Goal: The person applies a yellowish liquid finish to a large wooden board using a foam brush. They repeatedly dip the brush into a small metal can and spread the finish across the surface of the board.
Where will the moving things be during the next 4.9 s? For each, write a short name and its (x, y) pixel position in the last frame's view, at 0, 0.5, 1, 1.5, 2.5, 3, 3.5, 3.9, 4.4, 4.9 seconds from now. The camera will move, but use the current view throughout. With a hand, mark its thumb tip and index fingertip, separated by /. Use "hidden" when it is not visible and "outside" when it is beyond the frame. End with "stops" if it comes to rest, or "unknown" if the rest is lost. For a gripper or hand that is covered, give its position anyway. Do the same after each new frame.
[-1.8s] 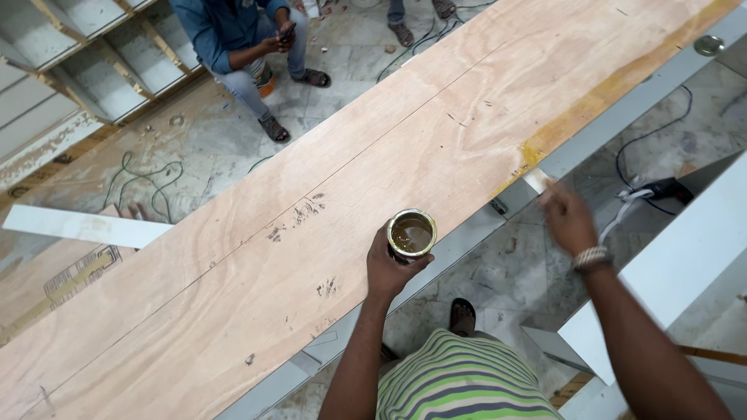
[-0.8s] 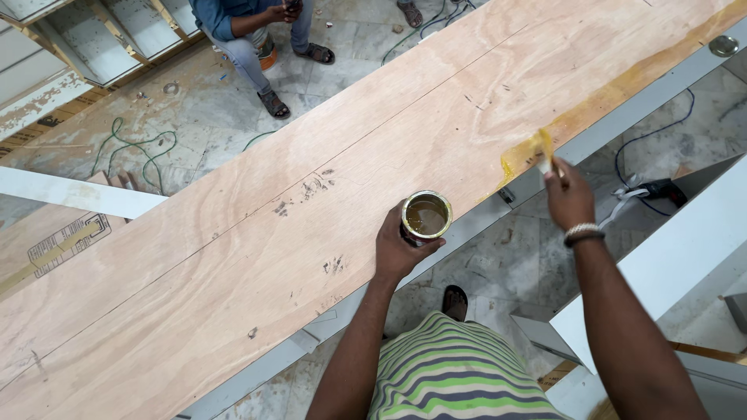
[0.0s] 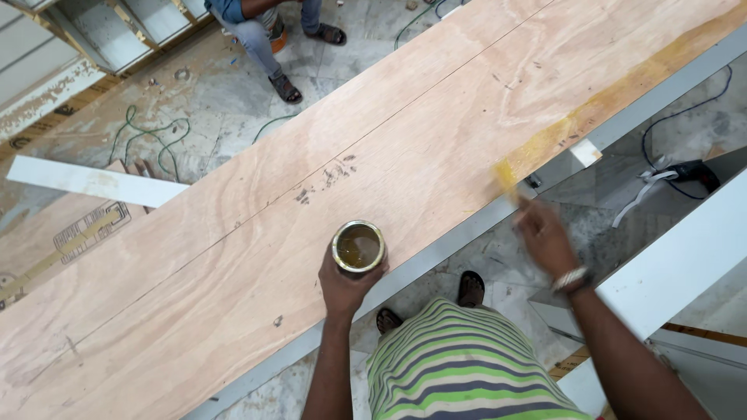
small metal can of yellowish liquid: (358, 249) (357, 256) (355, 254) (349, 250) (341, 273) (335, 274) (335, 272) (329, 274) (309, 286) (288, 293)
flat white spreader with yellow-coated tip: (511, 188) (468, 204) (497, 191) (440, 225) (363, 273) (384, 292) (375, 256) (430, 260) (420, 271) (470, 208)
left hand: (387, 266)/(353, 235) (381, 272)/(342, 235) (381, 270)/(345, 236) (374, 271)/(338, 238) (355, 303)/(323, 257) (353, 304)/(321, 255) (353, 299)/(320, 253) (350, 300)/(316, 257) (331, 308)/(301, 267) (309, 321)/(283, 280)
right hand: (517, 221)/(521, 199) (482, 224)/(483, 205) (496, 217)/(501, 199) (441, 258)/(444, 232) (380, 289)/(376, 264) (395, 276)/(379, 307) (372, 286)/(386, 247) (438, 264)/(421, 260) (427, 290)/(433, 263) (466, 228)/(468, 216)

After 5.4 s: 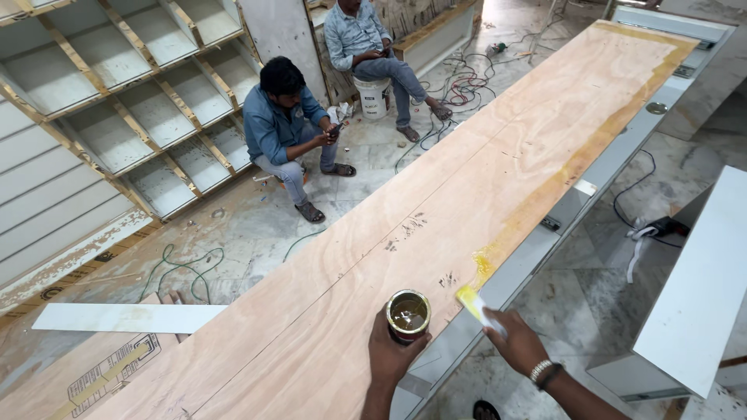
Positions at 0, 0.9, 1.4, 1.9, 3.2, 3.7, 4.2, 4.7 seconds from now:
small metal can of yellowish liquid: (407, 316) (391, 335) (395, 336) (365, 353) (328, 389) (327, 393) outside outside
flat white spreader with yellow-coated tip: (480, 309) (454, 344) (483, 279) (435, 366) (460, 302) (397, 393) (439, 331) outside
left hand: (430, 337)/(395, 301) (414, 357)/(382, 320) (415, 359)/(381, 320) (391, 374)/(360, 342) (354, 409)/(315, 375) (350, 416)/(315, 381) outside/(278, 410) outside/(280, 410)
right hand: (489, 321)/(490, 301) (465, 360)/(466, 336) (492, 292)/(490, 283) (452, 378)/(451, 354) (461, 323)/(466, 309) outside/(407, 393) (440, 353)/(447, 336) outside/(384, 417)

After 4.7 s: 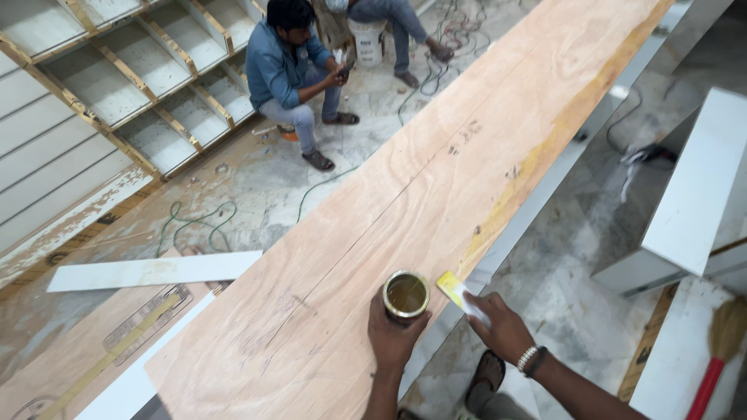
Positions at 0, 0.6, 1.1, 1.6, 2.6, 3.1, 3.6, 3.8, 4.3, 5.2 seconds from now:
small metal can of yellowish liquid: (405, 296) (400, 293) (395, 297) (369, 329) (378, 350) (368, 349) (367, 359) (347, 379) (332, 395) (324, 397)
flat white spreader with yellow-coated tip: (461, 296) (460, 267) (466, 299) (465, 296) hidden (435, 323) (431, 352) (454, 317) (454, 308) (447, 298)
left hand: (430, 310)/(390, 281) (427, 309)/(391, 285) (422, 311)/(385, 287) (398, 348)/(363, 317) (397, 381)/(356, 336) (393, 379)/(346, 339) (389, 387)/(345, 346) (370, 408)/(331, 362) (361, 414)/(321, 373) (353, 419)/(318, 382)
right hand: (470, 317)/(467, 290) (472, 281)/(469, 267) (476, 315)/(470, 291) (483, 325)/(471, 288) unknown

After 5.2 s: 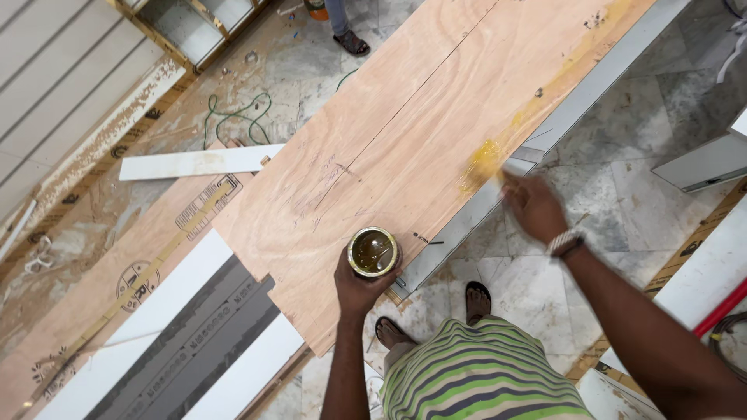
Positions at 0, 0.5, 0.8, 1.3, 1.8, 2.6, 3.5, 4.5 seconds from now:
small metal can of yellowish liquid: (372, 253) (345, 272) (346, 275) (343, 271) (315, 274) (321, 285) (321, 292) (315, 284)
flat white spreader with yellow-coated tip: (495, 173) (443, 218) (426, 267) (400, 257) (395, 295) (311, 294) (361, 313) (386, 276)
left hand: (399, 271)/(367, 242) (371, 287)/(337, 260) (367, 296)/(334, 259) (366, 295)/(334, 257) (337, 298)/(311, 263) (332, 314)/(312, 266) (329, 322)/(312, 272) (332, 314)/(308, 271)
right hand: (509, 198)/(504, 178) (457, 234)/(456, 217) (436, 288)/(437, 263) (416, 269)/(417, 251) (416, 319)/(411, 289) (325, 315)/(315, 287) (368, 324)/(368, 329) (399, 298)/(397, 279)

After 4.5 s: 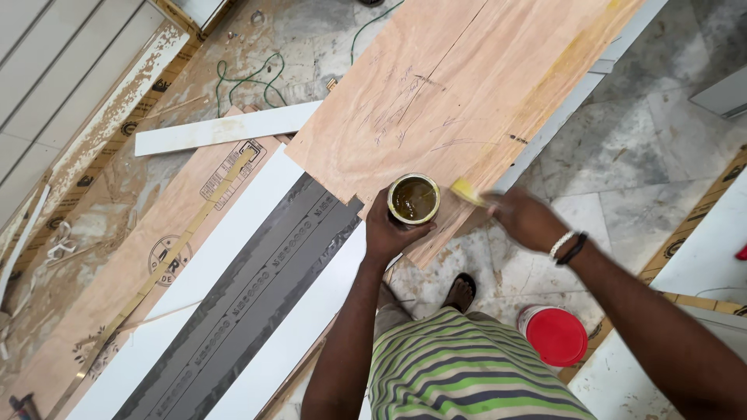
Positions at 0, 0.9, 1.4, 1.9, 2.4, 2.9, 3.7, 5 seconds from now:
small metal can of yellowish liquid: (413, 199) (353, 273) (354, 267) (353, 251) (402, 237) (368, 270) (321, 278) (265, 304)
flat white spreader with yellow-coated tip: (474, 195) (455, 234) (356, 271) (403, 259) (473, 215) (445, 258) (429, 289) (382, 260)
left hand: (434, 227)/(403, 187) (368, 292)/(344, 250) (361, 289)/(338, 244) (366, 277)/(340, 228) (413, 270)/(388, 215) (394, 293)/(357, 255) (342, 302)/(323, 267) (278, 332)/(271, 292)
right hand: (491, 214)/(485, 198) (464, 263)/(463, 238) (361, 298)/(357, 272) (414, 272)/(412, 258) (476, 236)/(483, 220) (462, 290)/(455, 266) (436, 312)/(438, 283) (370, 278)/(389, 262)

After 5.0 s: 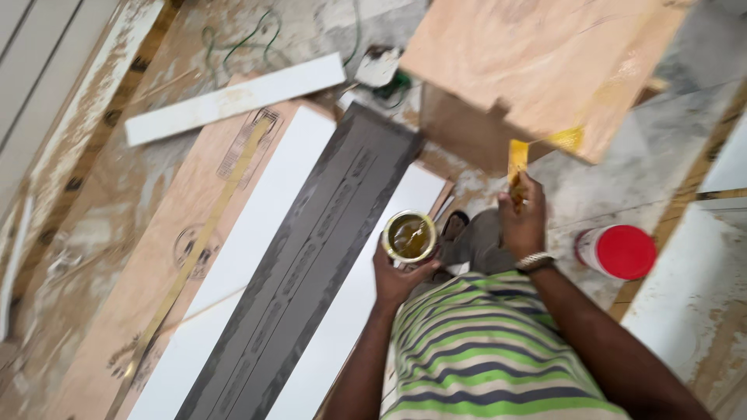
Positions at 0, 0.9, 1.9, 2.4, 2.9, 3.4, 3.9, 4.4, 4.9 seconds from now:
small metal can of yellowish liquid: (410, 238) (417, 176) (450, 68) (358, 45) (348, 25) (337, 33) (334, 38) (333, 26) (311, 8)
flat white spreader with yellow-coated tip: (517, 171) (584, 161) (530, 146) (499, 142) (492, 108) (489, 112) (458, 108) (428, 86) (432, 93)
left hand: (440, 262)/(409, 227) (428, 202)/(414, 149) (445, 106)/(455, 47) (347, 75)/(372, 33) (338, 61)/(361, 12) (326, 67)/(350, 34) (323, 69)/(344, 36) (326, 60)/(343, 18) (306, 44)/(317, 4)
right hand: (506, 194)/(526, 173) (559, 174)/(587, 163) (513, 159)/(533, 148) (479, 161)/(506, 150) (479, 126)/(492, 121) (463, 129)/(487, 118) (426, 126)/(455, 116) (413, 108)/(430, 99) (407, 116)/(430, 107)

